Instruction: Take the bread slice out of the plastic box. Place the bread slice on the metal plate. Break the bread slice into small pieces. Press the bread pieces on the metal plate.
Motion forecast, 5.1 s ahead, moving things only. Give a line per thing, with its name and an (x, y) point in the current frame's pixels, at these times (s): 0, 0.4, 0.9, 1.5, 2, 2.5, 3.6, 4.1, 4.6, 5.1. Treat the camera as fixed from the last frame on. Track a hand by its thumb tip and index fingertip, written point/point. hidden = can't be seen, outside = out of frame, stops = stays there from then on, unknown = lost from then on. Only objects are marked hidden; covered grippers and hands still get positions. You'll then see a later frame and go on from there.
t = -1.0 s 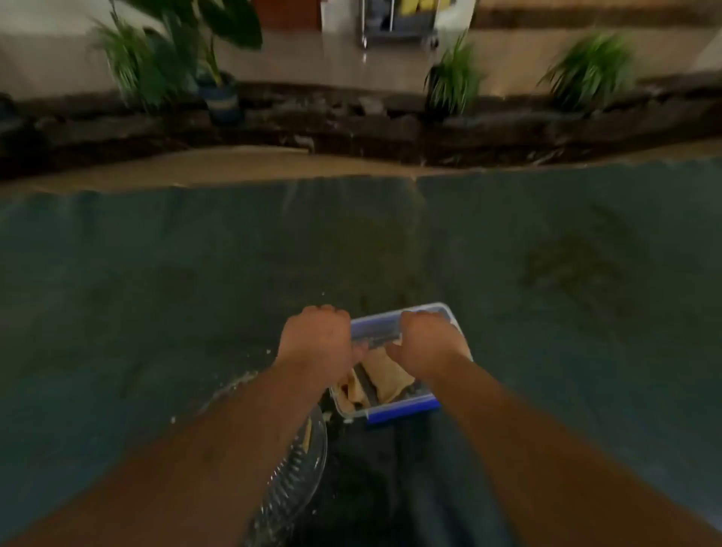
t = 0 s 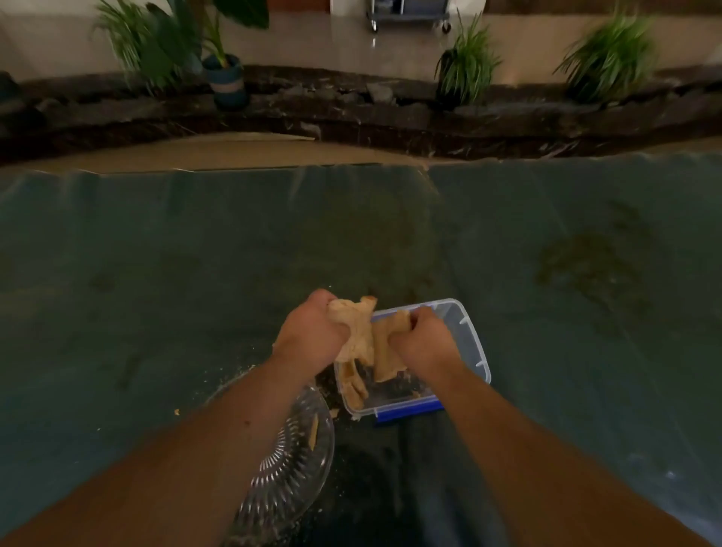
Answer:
bread slice with ragged edge: (353, 330) (224, 390) (236, 405) (221, 413) (221, 413) (221, 413) (221, 413) (221, 413) (223, 406) (224, 403)
square bread slice: (390, 345) (295, 378) (270, 411) (282, 411) (282, 411) (282, 411) (282, 411) (282, 411) (279, 400) (280, 398)
bread slice with torn corner: (349, 387) (349, 387) (349, 387) (349, 387) (353, 369) (343, 359) (232, 463) (228, 516) stops
narrow bread slice: (358, 380) (358, 380) (358, 380) (358, 380) (371, 357) (373, 340) (286, 457) (278, 502) (278, 466) (278, 472)
left hand: (343, 324)/(339, 308) (214, 386)/(215, 371) (239, 434)/(238, 403) (296, 356)/(285, 370) (364, 364)/(340, 375) (337, 354)/(328, 349) (235, 446)/(230, 432) (235, 485)/(235, 458) (242, 489)/(240, 426) (243, 489)/(243, 417)
right hand: (400, 332)/(404, 327) (302, 372)/(308, 355) (278, 426)/(280, 395) (332, 339)/(358, 332) (369, 356)/(373, 359) (368, 345)/(372, 352) (288, 426)/(288, 404) (282, 460)/(276, 443) (271, 466)/(266, 411) (270, 476)/(269, 413)

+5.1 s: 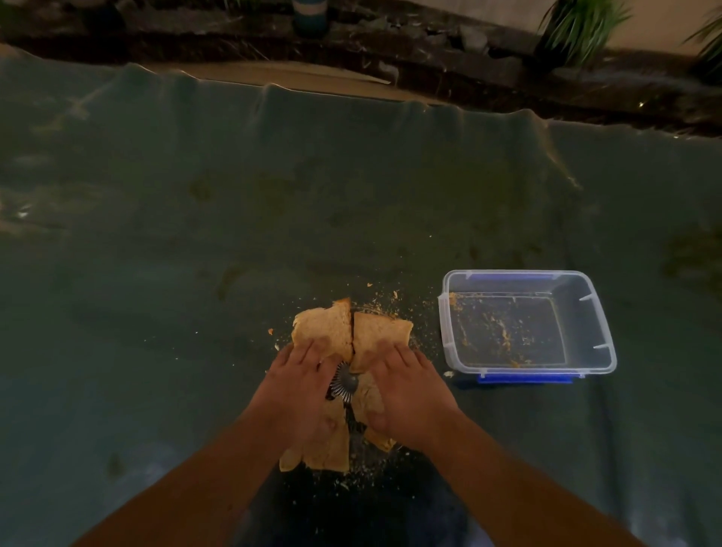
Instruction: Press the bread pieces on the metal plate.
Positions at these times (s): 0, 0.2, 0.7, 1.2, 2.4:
bread slice with torn corner: (325, 443) (325, 443) (331, 413) stops
right hand: (365, 411)/(366, 351) (363, 428)/(370, 375) (368, 428)/(374, 384) (366, 431)/(367, 373) (363, 410)/(370, 356)

